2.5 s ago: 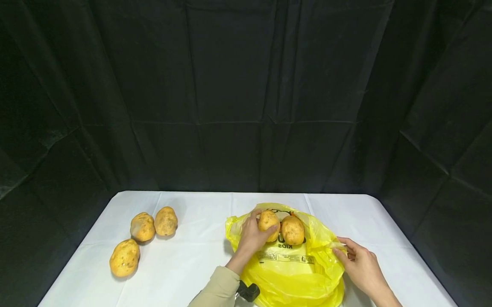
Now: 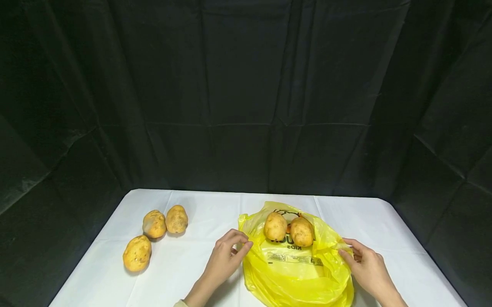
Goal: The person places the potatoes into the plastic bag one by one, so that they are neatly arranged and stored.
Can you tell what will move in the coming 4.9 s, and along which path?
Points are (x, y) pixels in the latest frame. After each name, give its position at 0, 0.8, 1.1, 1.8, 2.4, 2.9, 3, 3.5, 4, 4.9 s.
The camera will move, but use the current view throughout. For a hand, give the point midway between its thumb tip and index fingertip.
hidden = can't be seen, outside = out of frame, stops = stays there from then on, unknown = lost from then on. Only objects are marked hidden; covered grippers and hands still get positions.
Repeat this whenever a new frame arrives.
large yellow potato: (176, 219) (176, 219) (176, 219) (176, 219) (176, 219) (176, 219) (176, 219) (176, 219) (178, 218) (187, 218)
left hand: (260, 240) (242, 233) (231, 230) (217, 225) (208, 223) (199, 220) (197, 219) (192, 216) (193, 215) (201, 214)

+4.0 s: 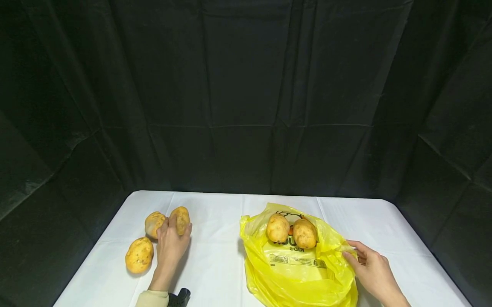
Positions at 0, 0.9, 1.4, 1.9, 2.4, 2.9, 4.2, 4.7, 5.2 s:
large yellow potato: (180, 220) (188, 219) (193, 220) (193, 220) (192, 222) (192, 223) (214, 227) (220, 230) (228, 233)
left hand: (195, 216) (203, 215) (200, 210) (202, 212) (203, 216) (205, 215) (223, 217) (228, 221) (237, 224)

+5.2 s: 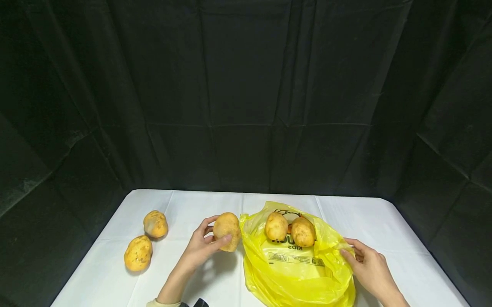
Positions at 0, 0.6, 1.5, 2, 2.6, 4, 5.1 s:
large yellow potato: (227, 232) (238, 235) (251, 237) (254, 238) (260, 240) (280, 248) (293, 258)
left hand: (236, 223) (245, 224) (258, 226) (261, 227) (267, 229) (287, 237) (300, 245)

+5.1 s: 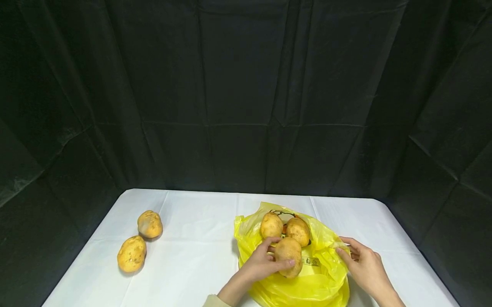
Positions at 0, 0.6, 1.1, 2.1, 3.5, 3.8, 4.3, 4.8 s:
large yellow potato: (288, 258) (294, 258) (302, 259) (309, 262) stops
left hand: (295, 245) (300, 246) (308, 247) (315, 250) (310, 248) (305, 251) (294, 250) (277, 246)

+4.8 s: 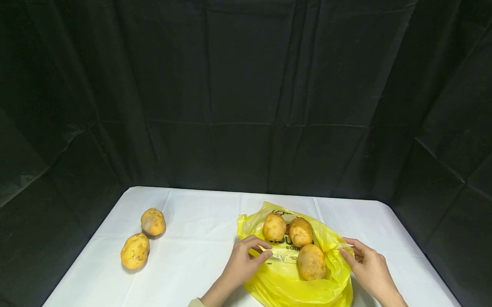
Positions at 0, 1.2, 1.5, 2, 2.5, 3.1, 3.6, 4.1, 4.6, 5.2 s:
left hand: (280, 246) (249, 234) (246, 233) (234, 230) (218, 229) (206, 227) (199, 225) (192, 221) (187, 219) (183, 218)

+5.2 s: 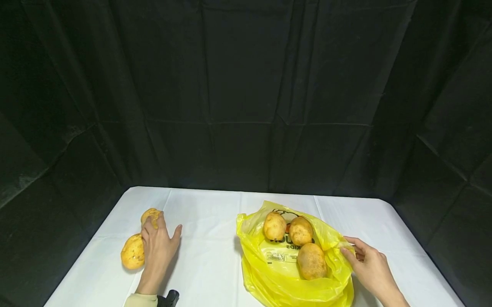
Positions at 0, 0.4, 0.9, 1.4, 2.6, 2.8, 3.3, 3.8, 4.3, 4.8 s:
potato with gray patch: (152, 221) (152, 221) (152, 221) (158, 217) (162, 216) (165, 215) (165, 215) (167, 216) (180, 216) (193, 221)
left hand: (183, 217) (183, 216) (183, 219) (177, 213) (174, 209) (176, 209) (178, 210) (177, 209) (188, 209) (202, 211)

